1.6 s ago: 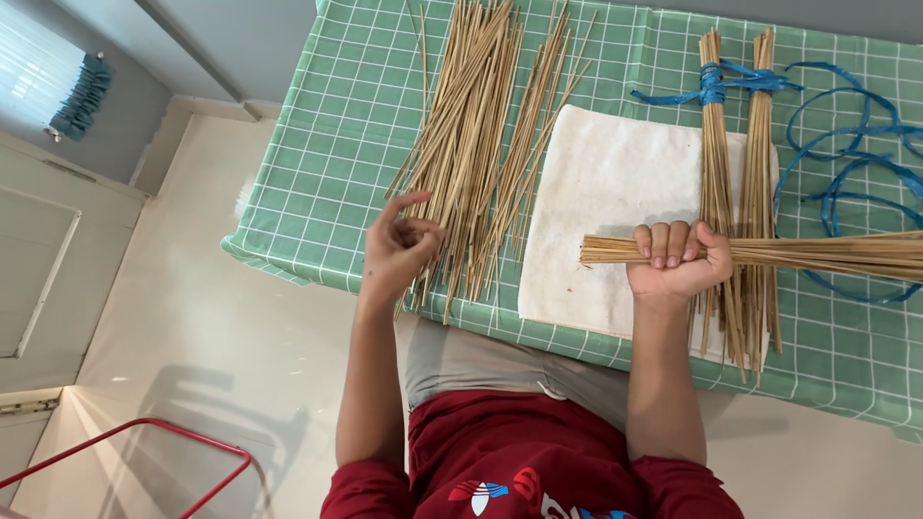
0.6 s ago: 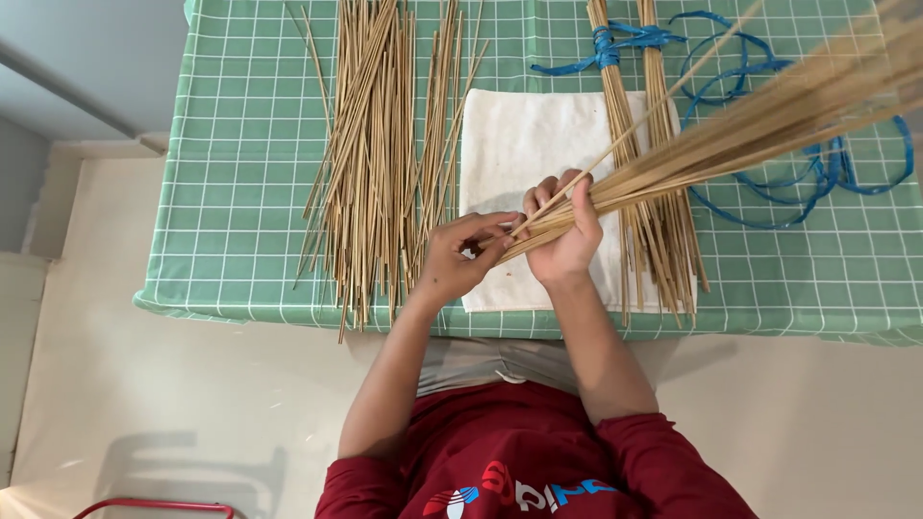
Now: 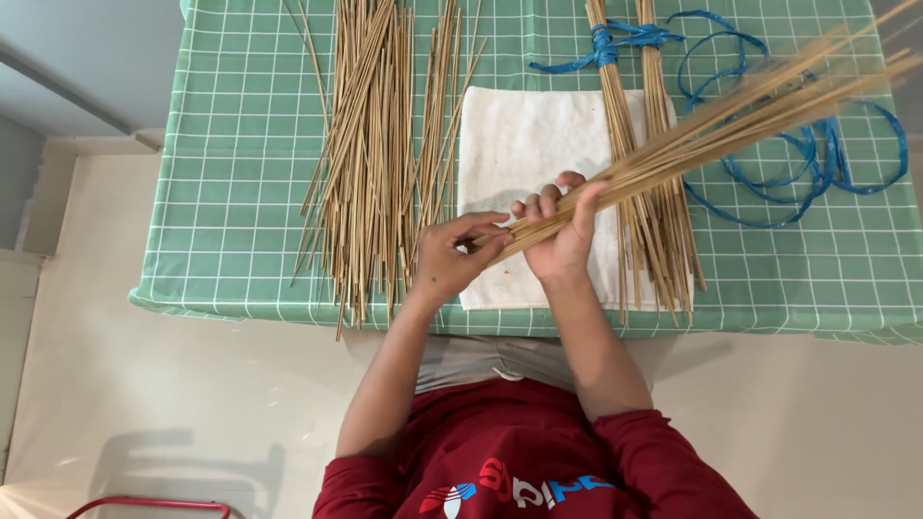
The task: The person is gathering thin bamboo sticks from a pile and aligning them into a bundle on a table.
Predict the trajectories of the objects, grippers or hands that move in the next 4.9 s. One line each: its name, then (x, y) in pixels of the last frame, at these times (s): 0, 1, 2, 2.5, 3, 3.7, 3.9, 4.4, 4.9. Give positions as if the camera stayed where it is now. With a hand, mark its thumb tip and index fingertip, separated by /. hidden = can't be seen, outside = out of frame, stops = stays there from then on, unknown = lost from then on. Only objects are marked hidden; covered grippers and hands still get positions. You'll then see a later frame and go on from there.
untied bundle of bamboo sticks: (678, 153) (721, 219) (712, 243) (689, 207) (651, 193) (656, 188) (655, 189) (666, 184) (694, 165)
thin bamboo stick: hidden hidden hidden hidden hidden hidden hidden (395, 162) (580, 221)
left hand: (506, 236)/(508, 218) (529, 246)/(515, 220) (520, 245)/(510, 228) (460, 269)/(463, 256) (397, 269)/(395, 263) (374, 261)/(374, 241) (369, 262)/(361, 246) (348, 261)/(357, 256) (433, 264)/(442, 265)
right hand: (608, 187)/(564, 186) (659, 195)/(644, 231) (657, 220)/(649, 251) (639, 196)/(644, 229) (581, 197)/(585, 215) (578, 198)/(580, 217) (578, 198)/(580, 217) (579, 194)/(581, 215) (600, 175)/(575, 187)

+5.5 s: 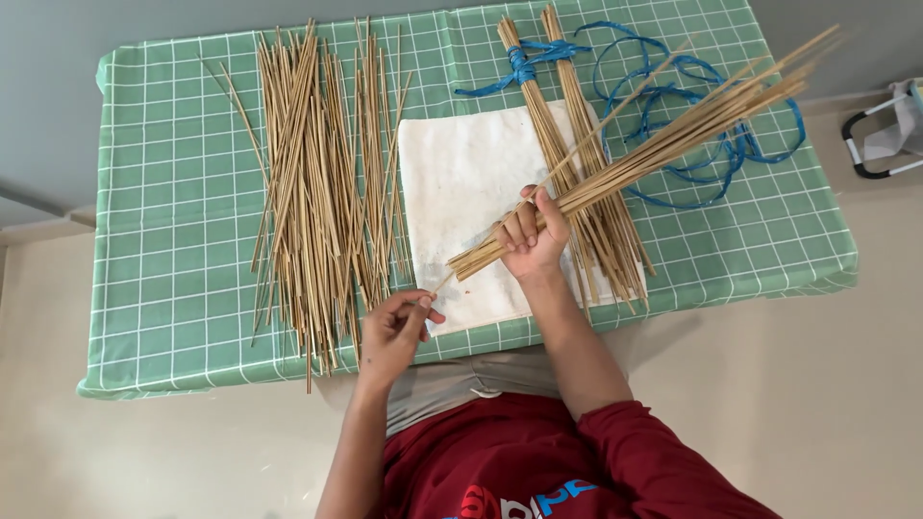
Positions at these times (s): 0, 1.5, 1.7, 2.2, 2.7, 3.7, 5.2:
untied bundle of bamboo sticks: (635, 166) (613, 167) (625, 177) (634, 177) (626, 175) (624, 181) (639, 207)
thin bamboo stick: (562, 161) (512, 201) (539, 221) (557, 219) (605, 195) hidden hidden
left hand: (425, 303)/(434, 299) (455, 224)/(443, 226) (485, 245)/(469, 242) (428, 249)/(410, 224) (449, 276)/(440, 270) (457, 264)/(450, 260) (441, 270)/(431, 236)
right hand: (542, 193)/(525, 192) (581, 196)/(524, 189) (549, 189)/(525, 213) (553, 192)/(550, 223) (559, 189)/(540, 215) (551, 196)/(544, 222) (555, 194)/(551, 238)

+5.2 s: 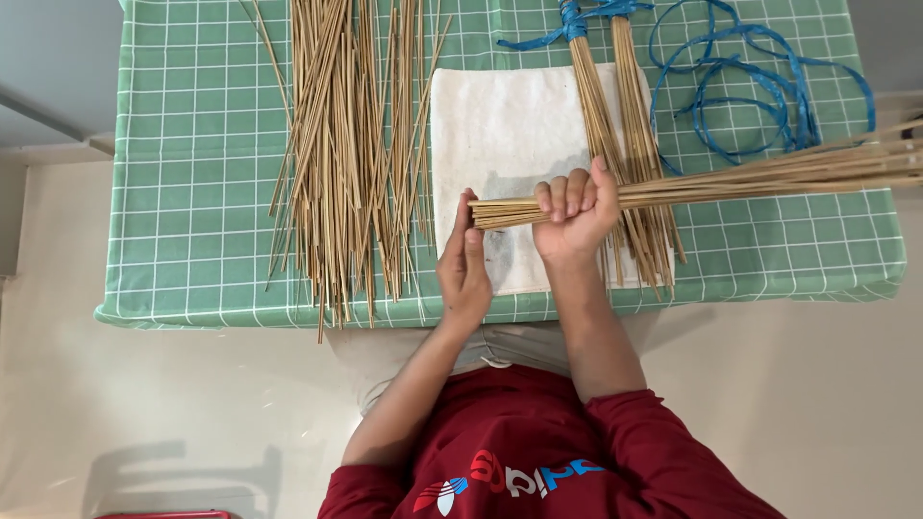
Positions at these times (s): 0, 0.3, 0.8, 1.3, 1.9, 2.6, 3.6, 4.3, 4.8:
untied bundle of bamboo sticks: (689, 187) (698, 184) (692, 194) (686, 204) (692, 194) (693, 206) (689, 206) (702, 198) (700, 202)
left hand: (467, 231)/(461, 194) (488, 232)/(479, 196) (493, 240)/(470, 197) (505, 250)/(462, 193) (492, 237)/(468, 199) (500, 256)/(464, 211) (492, 249)/(439, 203) (490, 245)/(483, 205) (497, 242)/(485, 215)
right hand: (598, 163)/(587, 211) (611, 160)/(600, 209) (587, 173)/(580, 220) (591, 177)/(582, 222) (594, 179)/(588, 220) (589, 193)/(583, 231) (589, 201)/(583, 230) (611, 197)/(603, 227) (611, 201)/(602, 229)

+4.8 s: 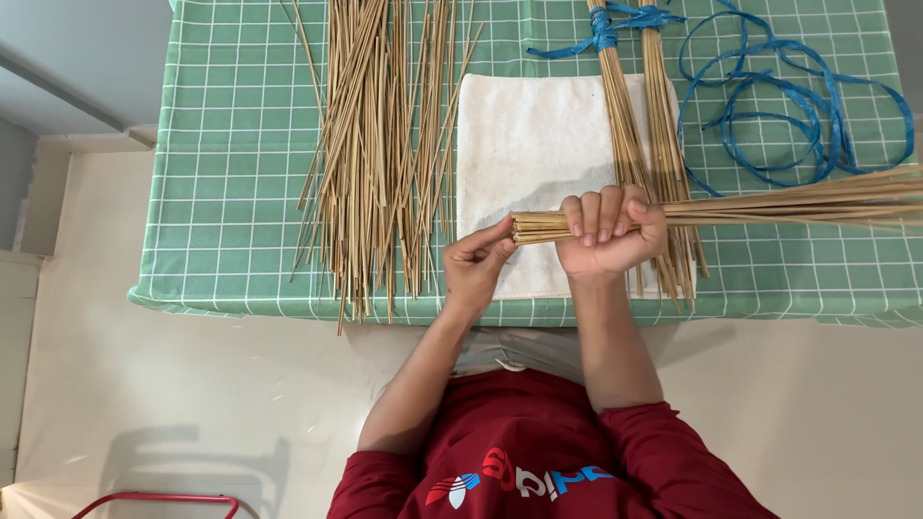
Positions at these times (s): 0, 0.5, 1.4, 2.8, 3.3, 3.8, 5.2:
untied bundle of bamboo sticks: (727, 211) (728, 209) (723, 201) (714, 205) (713, 191) (701, 189) (680, 208)
left hand: (518, 243)/(508, 216) (520, 248)/(504, 209) (526, 250)/(498, 196) (518, 242)/(502, 224) (525, 242)/(488, 210) (524, 244)/(511, 222) (508, 237)/(511, 217)
right hand: (635, 206)/(625, 234) (636, 207)/(625, 235) (622, 201)/(617, 228) (614, 208)/(609, 232) (616, 201)/(611, 225) (611, 200)/(608, 224) (597, 208)/(594, 233)

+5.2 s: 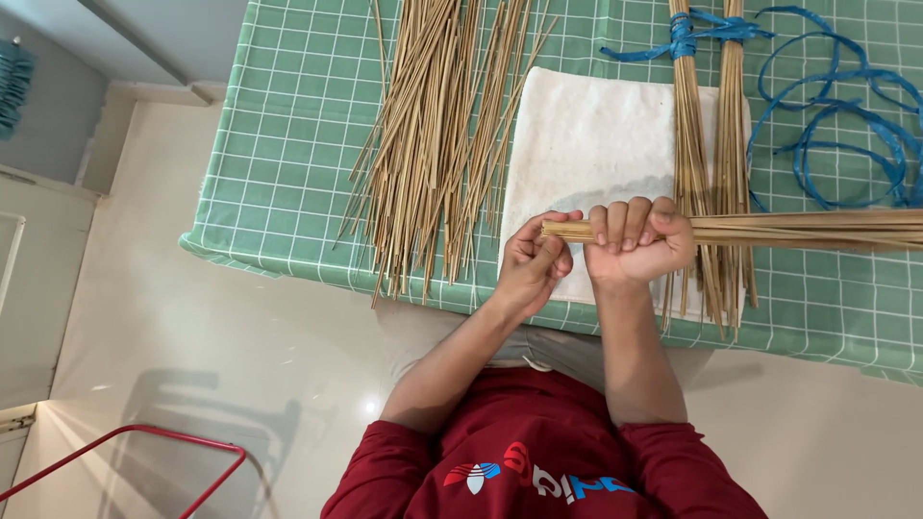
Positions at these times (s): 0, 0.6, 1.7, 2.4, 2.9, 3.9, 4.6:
untied bundle of bamboo sticks: (750, 229) (746, 229) (748, 209) (757, 203) (776, 190) (761, 189) (768, 188)
thin bamboo stick: hidden hidden hidden (480, 74) (763, 196) hidden hidden
left hand: (558, 235)/(564, 215) (555, 234)/(564, 220) (437, 189)/(433, 183) (405, 171)/(411, 175) (553, 225)/(556, 222) (548, 223)/(546, 216) (556, 231)/(550, 225)
right hand: (659, 218)/(651, 243) (653, 218)/(646, 243) (662, 203)/(659, 228) (652, 200)/(646, 224) (660, 187)/(652, 219) (688, 177)/(639, 194) (734, 220)/(648, 222)

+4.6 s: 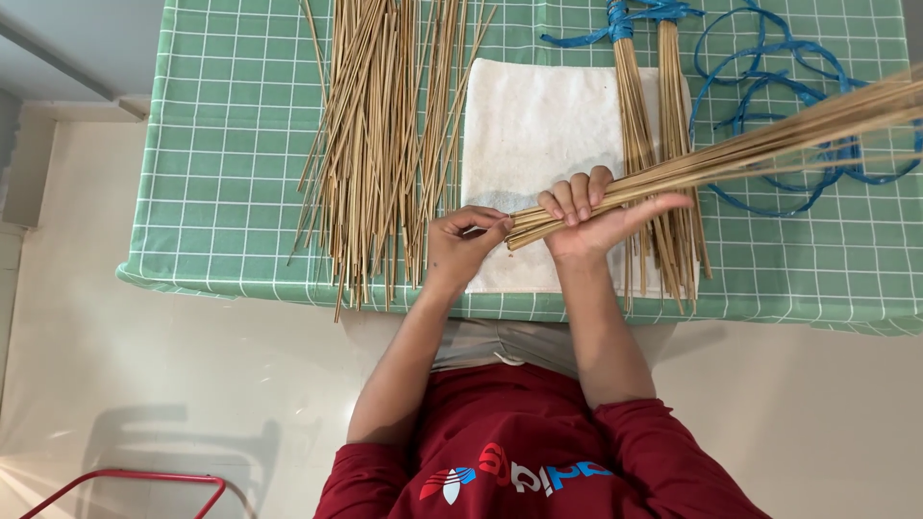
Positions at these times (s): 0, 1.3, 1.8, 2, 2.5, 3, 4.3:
untied bundle of bamboo sticks: (707, 166) (706, 215) (718, 215) (721, 216) (725, 212) (696, 141) (700, 165)
left hand: (513, 224)/(506, 220) (505, 220)/(490, 185) (535, 236)/(489, 184) (543, 246)/(501, 191) (509, 224)/(519, 182) (515, 218)/(519, 201) (539, 207)/(543, 204)
right hand: (679, 199)/(599, 208) (603, 181)/(594, 221) (620, 188)/(617, 224) (619, 187)/(615, 223) (616, 187)/(615, 223) (558, 172)/(569, 204) (648, 137)/(636, 174)

